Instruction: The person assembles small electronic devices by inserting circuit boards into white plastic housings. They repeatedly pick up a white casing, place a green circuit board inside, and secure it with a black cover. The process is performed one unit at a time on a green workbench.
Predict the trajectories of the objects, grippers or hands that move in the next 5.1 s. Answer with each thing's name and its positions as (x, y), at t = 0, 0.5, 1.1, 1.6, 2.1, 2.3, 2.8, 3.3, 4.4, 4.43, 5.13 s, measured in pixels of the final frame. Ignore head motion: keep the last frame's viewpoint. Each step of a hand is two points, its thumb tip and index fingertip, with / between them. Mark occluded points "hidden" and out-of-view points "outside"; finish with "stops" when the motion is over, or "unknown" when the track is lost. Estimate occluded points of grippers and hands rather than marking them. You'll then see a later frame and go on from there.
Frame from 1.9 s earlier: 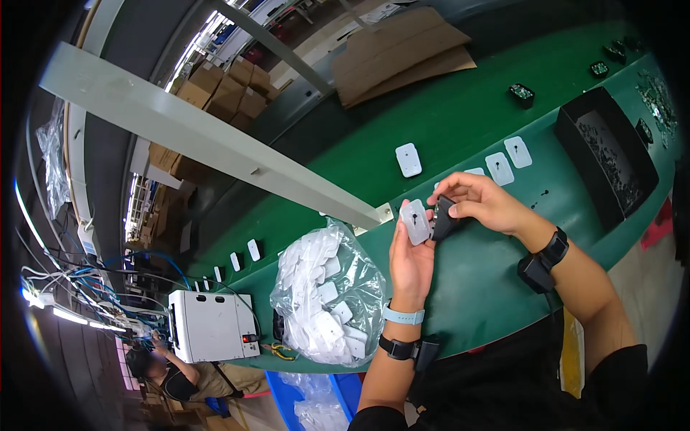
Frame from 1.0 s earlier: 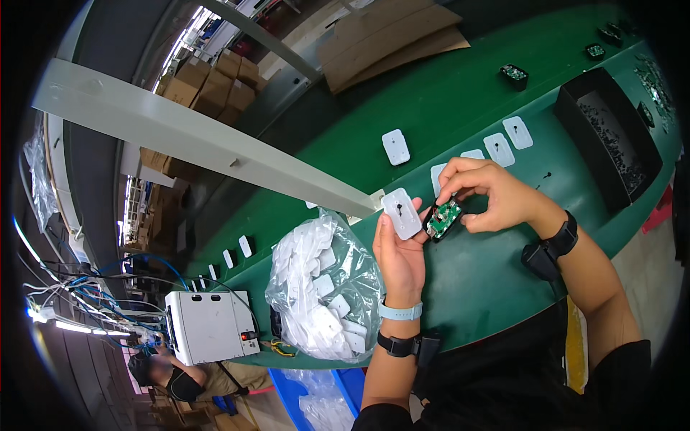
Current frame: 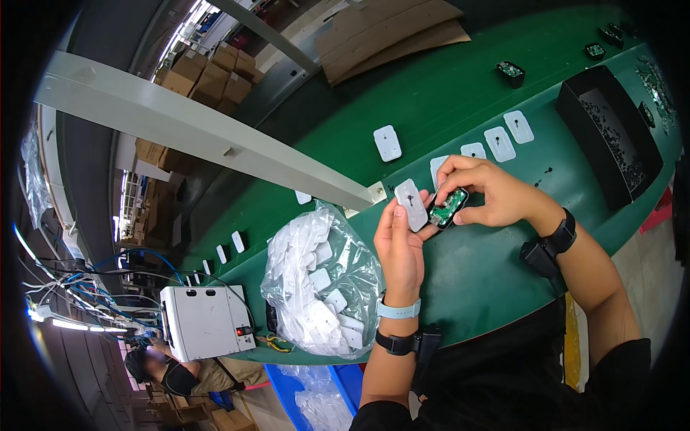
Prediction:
white plastic cover: (411, 205) (413, 205) (415, 206) (407, 211) (412, 213) (409, 213) (411, 214) stops
small black button piece: (410, 199) (412, 200) (414, 202) (405, 207) (411, 210) (408, 211) (411, 212) (415, 213) stops
left hand: (395, 206)/(410, 189) (398, 208)/(410, 190) (400, 209)/(413, 192) (386, 209)/(408, 190) (418, 205)/(426, 196) (420, 206)/(422, 199) (429, 207)/(427, 201) (432, 208)/(430, 204) (432, 210)/(422, 201) stops
right hand: (459, 223)/(444, 205) (447, 211)/(446, 206) (450, 210)/(447, 206) (445, 188)/(444, 186) (442, 195)/(443, 192) (446, 199)/(446, 193) (453, 205)/(455, 198) (457, 210)/(457, 202) (451, 207)/(455, 203) (451, 207)/(455, 203) (458, 212)/(456, 207)

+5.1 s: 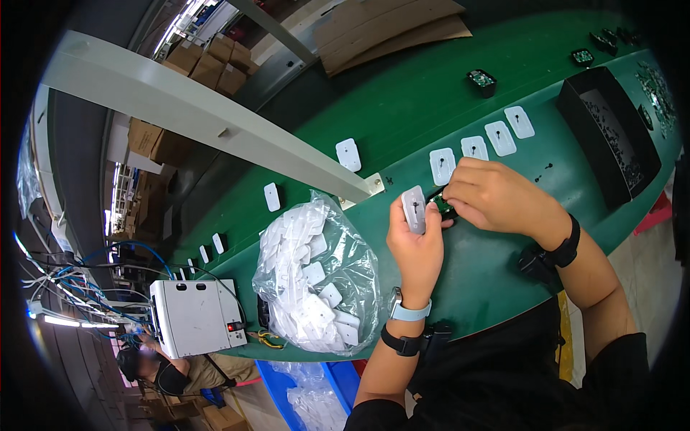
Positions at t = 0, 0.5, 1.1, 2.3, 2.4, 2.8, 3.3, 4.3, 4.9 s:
small black button piece: (415, 206) (420, 206) (418, 206) (415, 208) (414, 208) (413, 210) (408, 210) (408, 213) (422, 224)
right hand: (459, 205)/(456, 199) (455, 205)/(456, 202) (451, 203)/(445, 195) (449, 203)/(444, 197) (448, 202)/(444, 196) (446, 199)/(444, 193) (447, 204)/(445, 197) (450, 203)/(447, 197) (449, 199)/(451, 195)

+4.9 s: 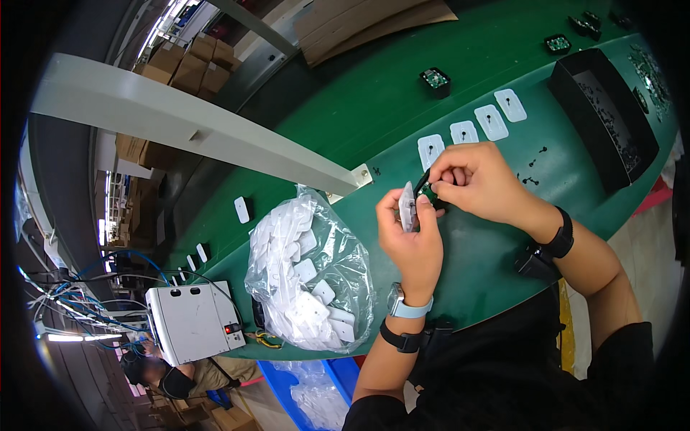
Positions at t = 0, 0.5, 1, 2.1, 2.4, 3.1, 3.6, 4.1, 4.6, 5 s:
white plastic cover: (408, 207) (403, 201) (406, 202) (410, 192) (409, 189) (402, 189) (403, 190) (403, 193) (398, 203) (416, 206)
small black button piece: (413, 215) (476, 275) (476, 275) (476, 275) (476, 275) (476, 275) (476, 275) (475, 268) (447, 234) (418, 201)
left hand: (422, 196)/(407, 188) (419, 192)/(415, 190) (421, 194)/(418, 193) (423, 188)/(414, 182) (422, 186)/(413, 179) (416, 185)/(409, 180) (417, 185)/(409, 180) (420, 195)/(414, 195) (371, 196)/(403, 189) (399, 203)/(422, 190)
right hand: (440, 188)/(442, 184) (453, 191)/(446, 186) (454, 195)/(448, 191) (443, 184)/(439, 177) (438, 179)/(426, 177) (434, 185)/(419, 185) (434, 182)/(423, 165) (484, 273)/(484, 268) (450, 217)/(451, 210) (428, 204)/(433, 197)

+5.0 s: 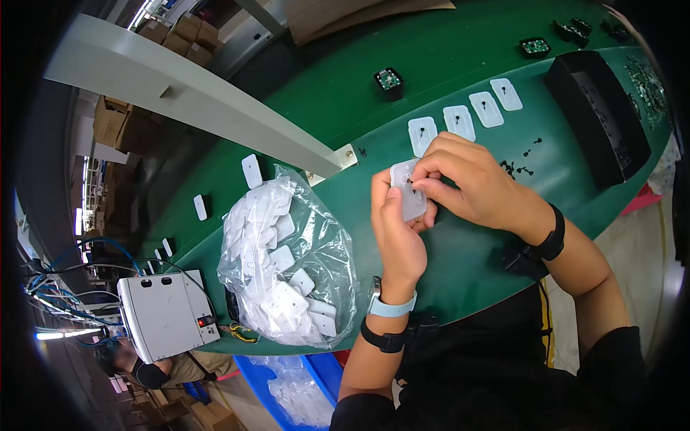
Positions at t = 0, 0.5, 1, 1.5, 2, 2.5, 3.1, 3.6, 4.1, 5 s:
white plastic cover: (408, 189) (420, 179) (417, 180) (418, 182) (358, 179) (369, 173) (385, 170) (405, 167) (415, 172) (424, 169)
black housing with circuit board: (423, 182) (423, 182) (423, 182) (423, 182) (423, 182) (423, 184) (430, 170) (431, 162) (428, 165) (430, 173)
small black button piece: (411, 183) (421, 175) (416, 176) (418, 180) (357, 175) (368, 167) (385, 165) (405, 162) hidden hidden
left hand: (389, 185)/(414, 173) (412, 190)/(425, 177) (420, 187)/(425, 178) (417, 187)/(424, 178) (359, 180)/(369, 172) (366, 175)/(374, 162) (366, 175)/(388, 154) (392, 171)/(402, 150) (416, 180)/(410, 158) (426, 180)/(406, 157)
right hand: (421, 187)/(427, 179) (428, 169)/(425, 149) (427, 175)/(415, 153) (426, 180)/(420, 166) (446, 147)/(440, 136) (437, 209)/(415, 156) (437, 169)/(418, 141) (435, 165)/(421, 140) (434, 175)/(423, 148) (433, 172)/(417, 143)

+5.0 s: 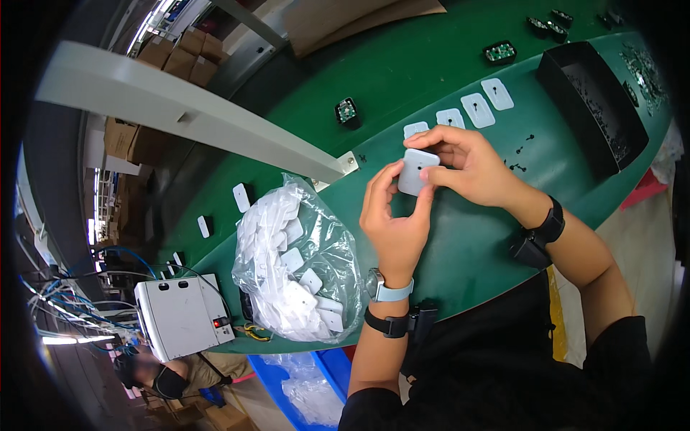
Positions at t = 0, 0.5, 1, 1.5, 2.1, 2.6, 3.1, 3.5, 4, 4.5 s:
white plastic cover: (417, 172) (385, 164) (381, 101) (361, 108) stops
black housing with circuit board: (424, 176) (397, 165) (386, 102) (365, 113) stops
black housing with circuit board: (347, 112) (347, 112) (347, 112) (347, 112) (347, 112) (355, 137) (366, 176) (383, 186) (393, 196) (370, 197)
white plastic cover: (416, 130) (416, 130) (416, 130) (416, 130) (416, 130) (415, 150) (421, 121) (399, 153) (402, 161) (407, 156)
left hand: (421, 183)/(400, 162) (398, 169)/(390, 157) (404, 168)/(405, 163) (391, 173)/(389, 172) (349, 177)/(340, 167) (332, 125)/(313, 121) (373, 193)/(342, 165) (375, 203)/(369, 165) (385, 214)/(373, 173) (357, 212)/(360, 163)
right hand: (427, 175)/(410, 148) (411, 155)/(390, 133) (395, 93)/(382, 83) (427, 115)/(420, 112) (443, 139)/(432, 115) (422, 166)/(412, 133) (436, 144)/(422, 99) (419, 178)/(394, 137) (417, 167)/(387, 135) (422, 153)/(387, 134)

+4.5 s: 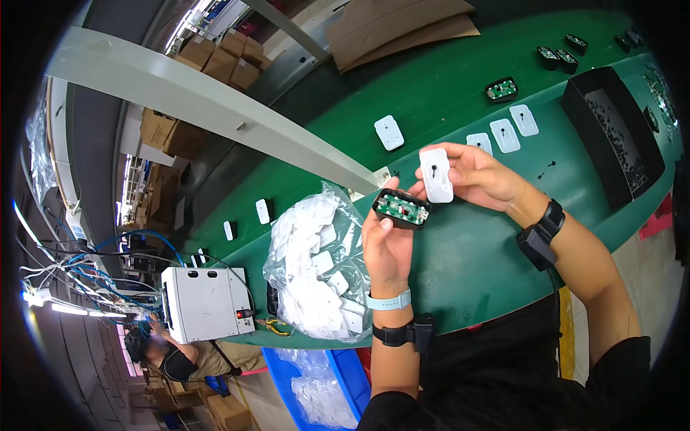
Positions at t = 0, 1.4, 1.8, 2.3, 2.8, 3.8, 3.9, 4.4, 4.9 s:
black housing with circuit board: (401, 209) (414, 202) (404, 195) (423, 193) (428, 193) (391, 133) stops
white plastic cover: (437, 176) (426, 198) (418, 192) (428, 198) (428, 196) (388, 129) stops
white plastic cover: hidden hidden hidden hidden hidden hidden hidden (331, 273) (391, 234)
left hand: (389, 222)/(395, 178) (421, 207)/(406, 183) (406, 202)/(397, 178) (413, 200)/(409, 178) (427, 201)/(414, 182) (434, 191)/(433, 188) (429, 195)/(426, 191) (344, 291)/(335, 267) (373, 230)/(371, 196)
right hand: (450, 174)/(420, 154) (432, 212)/(414, 181) (428, 207)/(416, 180) (427, 206)/(419, 175) (432, 200)/(423, 173) (410, 101)/(405, 91) (417, 110)/(414, 107) (510, 176)/(504, 173) (513, 187)/(511, 189)

